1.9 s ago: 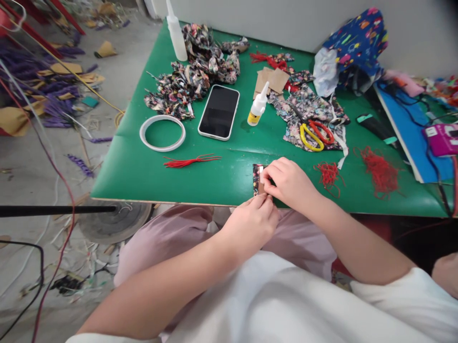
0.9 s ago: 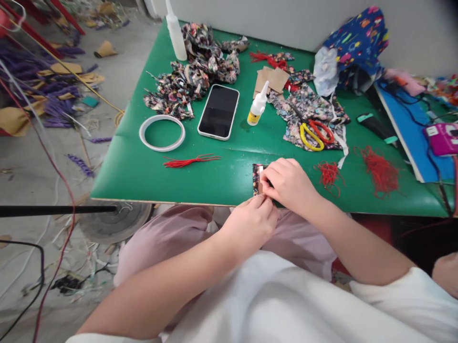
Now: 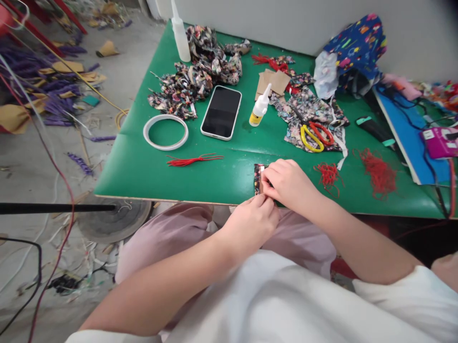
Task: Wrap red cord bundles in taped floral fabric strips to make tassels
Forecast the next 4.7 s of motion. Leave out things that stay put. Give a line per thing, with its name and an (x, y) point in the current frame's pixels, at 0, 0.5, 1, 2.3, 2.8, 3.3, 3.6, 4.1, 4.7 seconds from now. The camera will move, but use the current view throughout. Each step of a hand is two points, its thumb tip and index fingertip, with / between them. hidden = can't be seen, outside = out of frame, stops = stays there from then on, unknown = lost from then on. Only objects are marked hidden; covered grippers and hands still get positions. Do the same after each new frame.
white tape backing strip: (262, 171) (262, 171) (262, 171) (262, 171) (262, 171) (262, 171) (263, 172) (263, 163) (265, 142)
right hand: (264, 181)/(267, 182) (267, 176)/(269, 180) (265, 181)/(267, 185) (271, 173)/(268, 175) (266, 180)/(262, 178) (264, 181)/(263, 179) (266, 178)/(266, 180) (263, 157)/(265, 158) (268, 134)/(267, 136)

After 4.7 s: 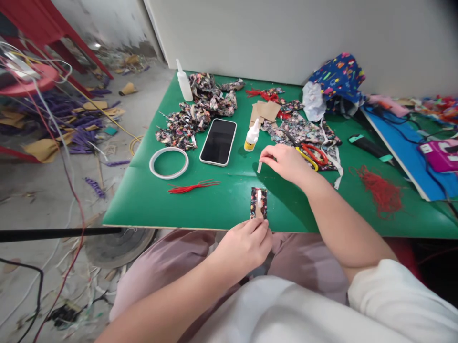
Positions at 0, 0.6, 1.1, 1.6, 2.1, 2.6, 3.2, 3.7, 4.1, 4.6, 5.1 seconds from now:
floral fabric strip with cardboard backing: (259, 206) (257, 187) (251, 197) (250, 193) (254, 194) stops
white tape backing strip: (260, 167) (273, 159) stops
slim red cord bundle: (191, 187) (191, 187) (193, 188) (190, 186) (236, 191) (244, 185) (243, 188) (238, 187) (243, 184) (245, 188) (247, 188)
left hand: (267, 237)/(271, 232) (273, 209)/(285, 195) (201, 186)/(201, 178) (200, 184)/(202, 181) (239, 193)/(246, 170) (241, 191)/(249, 177) (251, 192)/(249, 173) (246, 189)/(249, 177) (241, 186)/(246, 182) (242, 189)/(249, 182) (243, 193)/(251, 185)
right hand: (263, 159)/(262, 160) (263, 180)/(269, 194) (256, 188)/(258, 193) (252, 180)/(256, 183) (249, 187)/(239, 177) (250, 184)/(244, 184) (252, 184)/(249, 184) (253, 185)/(250, 184) (254, 185)/(246, 182) (252, 188)/(249, 188) (252, 179)/(246, 189)

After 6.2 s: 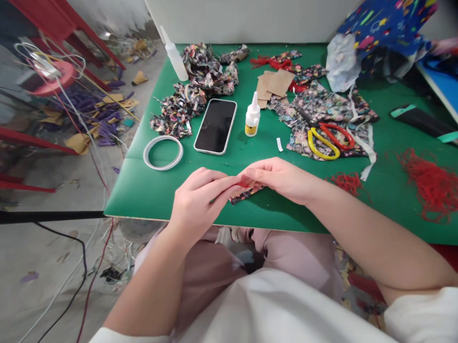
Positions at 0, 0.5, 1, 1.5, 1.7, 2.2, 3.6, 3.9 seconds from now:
floral fabric strip with cardboard backing: (245, 191) (245, 191) (245, 191) (245, 191) (239, 190) (236, 191) stops
slim red cord bundle: (241, 182) (239, 183) (235, 180) (232, 185) (226, 192) (224, 198) (222, 200) (229, 199)
left hand: (234, 188)/(242, 180) (233, 187)/(240, 180) (228, 186)/(233, 178) (224, 192)/(229, 187) (219, 200)/(223, 197) (217, 211)/(222, 206) (216, 206)/(218, 201) (230, 206)/(233, 194)
right hand: (243, 174)/(237, 185) (243, 182)/(244, 184) (245, 175)/(247, 179) (246, 178)/(249, 182) (243, 182)/(246, 187) (242, 189)/(245, 193) stops

